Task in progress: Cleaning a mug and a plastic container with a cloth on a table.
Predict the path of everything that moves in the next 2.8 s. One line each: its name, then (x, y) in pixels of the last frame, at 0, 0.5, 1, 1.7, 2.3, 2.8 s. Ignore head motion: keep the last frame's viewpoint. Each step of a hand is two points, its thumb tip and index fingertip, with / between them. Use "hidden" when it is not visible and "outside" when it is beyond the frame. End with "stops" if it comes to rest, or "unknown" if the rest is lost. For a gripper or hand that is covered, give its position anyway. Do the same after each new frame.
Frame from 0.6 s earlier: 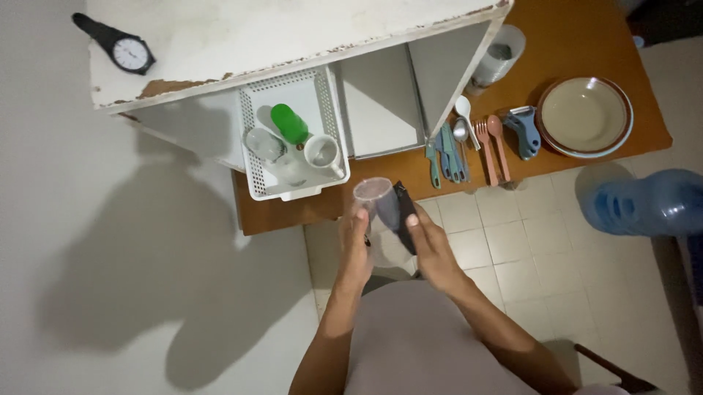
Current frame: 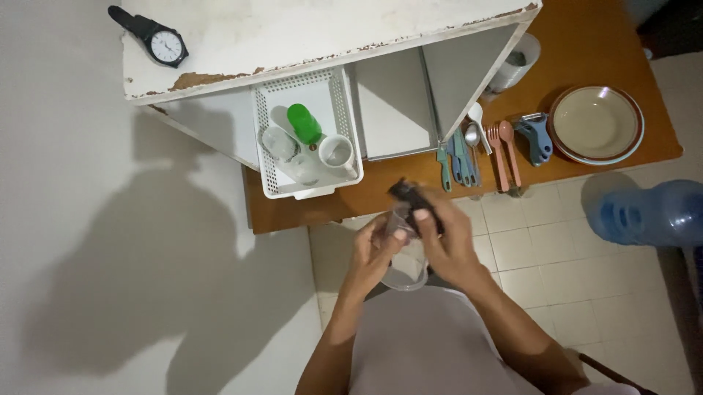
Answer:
clear plastic cup: (403, 250) (388, 238) (401, 229) (377, 200) (409, 212) (394, 218)
dark cloth: (415, 205) (407, 220) (414, 207) (424, 214) (406, 218) (402, 221)
left hand: (401, 233)/(405, 217) (355, 224)/(370, 193) (386, 225)/(392, 195) (344, 197)/(367, 186) (389, 213)/(375, 184) (387, 206)/(364, 183)
right hand: (423, 208)/(419, 193) (417, 228)/(398, 215) (431, 211)/(411, 206) (435, 227)/(431, 208) (414, 235)/(406, 209) (403, 254)/(404, 217)

